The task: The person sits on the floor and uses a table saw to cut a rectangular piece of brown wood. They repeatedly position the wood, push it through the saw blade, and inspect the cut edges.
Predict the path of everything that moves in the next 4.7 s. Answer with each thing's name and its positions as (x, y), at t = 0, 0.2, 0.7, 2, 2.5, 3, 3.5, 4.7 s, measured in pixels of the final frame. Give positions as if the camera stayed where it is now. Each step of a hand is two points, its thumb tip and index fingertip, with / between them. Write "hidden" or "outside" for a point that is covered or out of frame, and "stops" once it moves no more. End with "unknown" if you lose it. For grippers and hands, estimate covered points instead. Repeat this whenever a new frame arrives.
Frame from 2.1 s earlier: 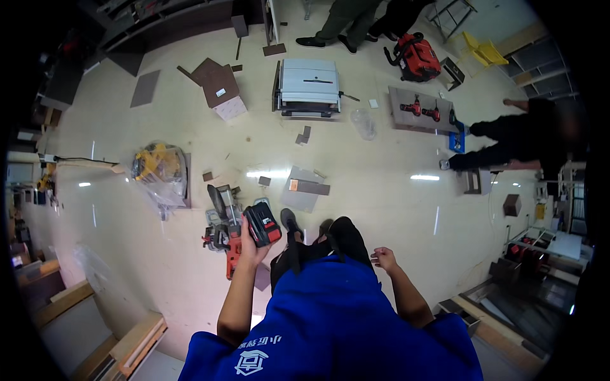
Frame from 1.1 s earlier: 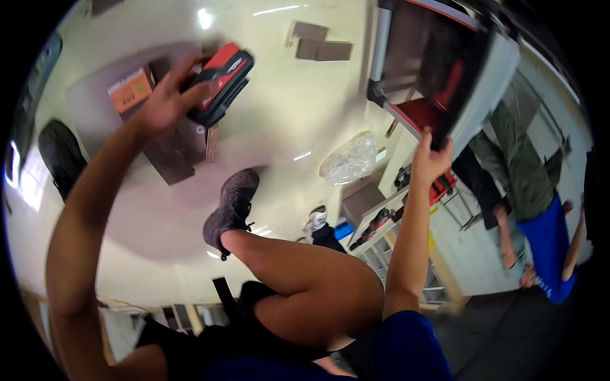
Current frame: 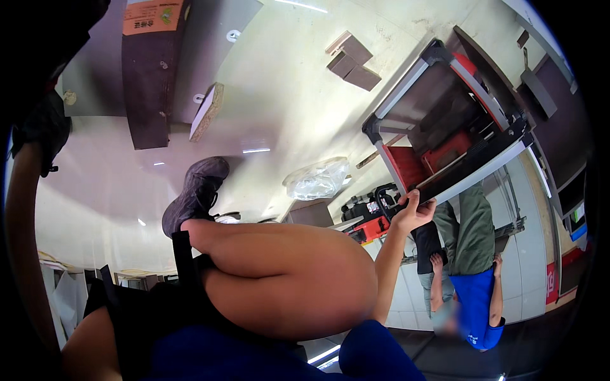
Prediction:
red and black battery pack: (67, 33) (64, 37) hidden (94, 6) hidden hidden hidden hidden
left hand: (119, 28)/outside (106, 31)/outside (72, 65)/(124, 16) unknown
right hand: (417, 189)/(419, 193) (419, 184)/(422, 190) (445, 170)/(447, 176) (433, 165)/(434, 167) (372, 130)/(404, 107) (370, 348)/(380, 325) (559, 295)/(559, 281) (522, 284)/(518, 272)

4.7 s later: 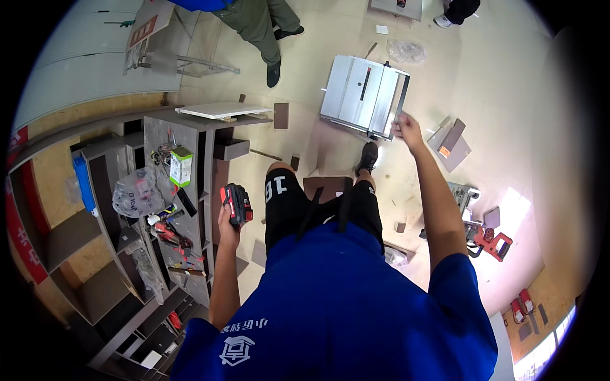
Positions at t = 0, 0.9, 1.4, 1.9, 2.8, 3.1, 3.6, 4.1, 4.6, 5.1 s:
red and black battery pack: (236, 205) (305, 96) (325, 98) (330, 94) (338, 102) (342, 95) hidden hidden hidden hidden
large brown wooden board: (345, 130) (345, 130) (345, 130) (345, 130) (345, 130) (345, 130) (345, 130) (346, 133) (346, 137) (318, 105)
left hand: (225, 205)/(234, 197) (302, 97)/(303, 93) (323, 96)/(326, 95) (330, 88)/(330, 93) (338, 93)/(339, 100) (341, 96)/(345, 101) (338, 102)/(340, 102) (321, 129)/(326, 123) (322, 136)/(326, 130) (279, 97)/(284, 90)
right hand: (401, 122)/(398, 118) (433, 192)/(431, 193) (432, 110)/(429, 114) (428, 112)/(426, 116) (426, 112)/(424, 117) (427, 116)/(423, 119) (425, 120)/(417, 119) (379, 150)/(381, 145) (386, 163)/(385, 160) (381, 140)/(390, 131)

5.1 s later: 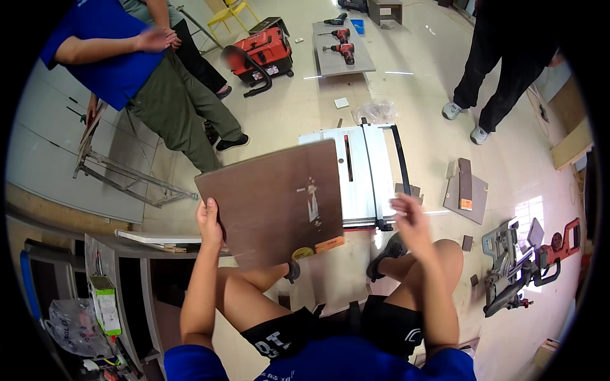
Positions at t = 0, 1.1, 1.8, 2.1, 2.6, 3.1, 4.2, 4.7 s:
large brown wooden board: (274, 203) (291, 238) (325, 303) (324, 319) (335, 283) (326, 290) (331, 226) (331, 215)
left hand: (208, 200)/(217, 191) (241, 242)/(250, 232) (272, 333)/(276, 321) (297, 344)/(293, 343) (308, 328)/(298, 315) (307, 320)/(310, 305) (297, 237)/(292, 228) (298, 226)/(292, 217)
right hand: (394, 218)/(400, 197) (324, 265)/(322, 263) (347, 229)/(326, 223) (366, 231)/(343, 224) (363, 246)/(346, 240) (392, 245)/(368, 237) (345, 257)/(347, 253) (342, 255)/(342, 251)

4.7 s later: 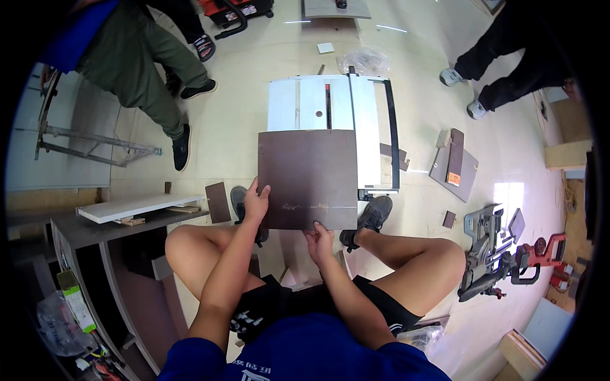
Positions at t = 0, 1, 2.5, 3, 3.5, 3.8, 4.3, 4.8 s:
large brown wooden board: (308, 179) (307, 175) (304, 192) (309, 187) (307, 184) (291, 181) (274, 177) (313, 182)
left hand: (268, 186)/(262, 174) (281, 198)/(263, 180) (283, 211)/(262, 188) (266, 197)/(264, 196) (250, 197)/(249, 191) (242, 187)/(242, 186) (236, 183)/(237, 184) (253, 180)/(253, 187)
right hand: (317, 222)/(318, 217) (337, 224)/(332, 220) (348, 234)/(335, 229) (322, 224)/(315, 224) (325, 202)/(323, 196) (304, 199)/(304, 195) (280, 203)/(277, 197) (262, 255)/(260, 248)

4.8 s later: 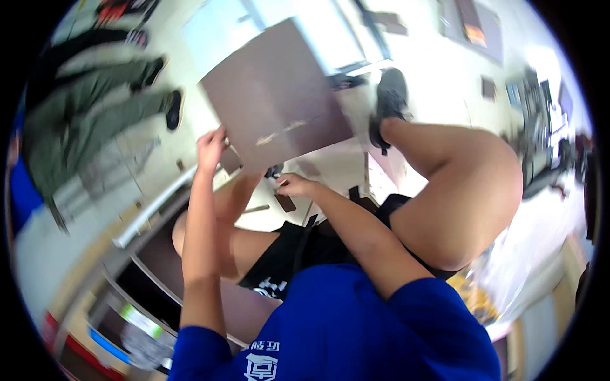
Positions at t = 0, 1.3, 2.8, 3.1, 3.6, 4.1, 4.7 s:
large brown wooden board: (274, 95) (264, 105) stops
left hand: (222, 127)/(227, 132) (310, 96)/(313, 97) (298, 86)/(288, 99) (297, 87)/(287, 99) (298, 88)/(288, 100) (298, 88)/(286, 104) (295, 89)/(283, 105)
right hand: (277, 192)/(275, 183) (455, 130)/(466, 94) (466, 147)/(484, 104) (469, 146)/(487, 105) (463, 143)/(480, 101) (459, 144)/(475, 102) (416, 107)/(449, 61)

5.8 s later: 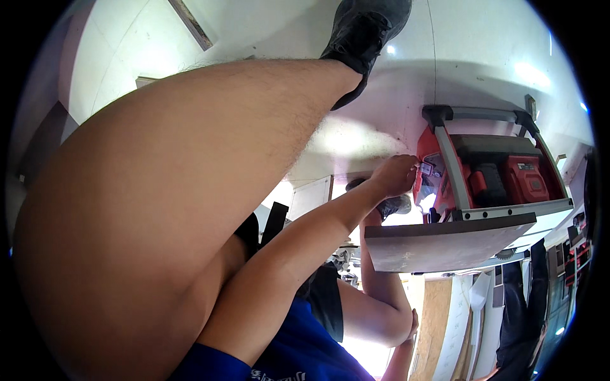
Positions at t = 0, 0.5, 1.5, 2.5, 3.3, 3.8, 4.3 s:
large brown wooden board: (445, 245) (445, 245) (445, 245) (445, 245) (448, 210) stops
left hand: (412, 170)/(417, 163) (410, 171)/(415, 166) (406, 172)/(420, 167) (443, 219)/(494, 203) (452, 149)/(441, 139) (458, 170)/(451, 144) (458, 164)/(464, 140)
right hand: (416, 310)/(400, 303) (415, 308)/(401, 302) (413, 312)/(404, 306) (356, 285)/(402, 292) (376, 248)/(420, 255) (378, 249)/(419, 257) (379, 252)/(417, 255)

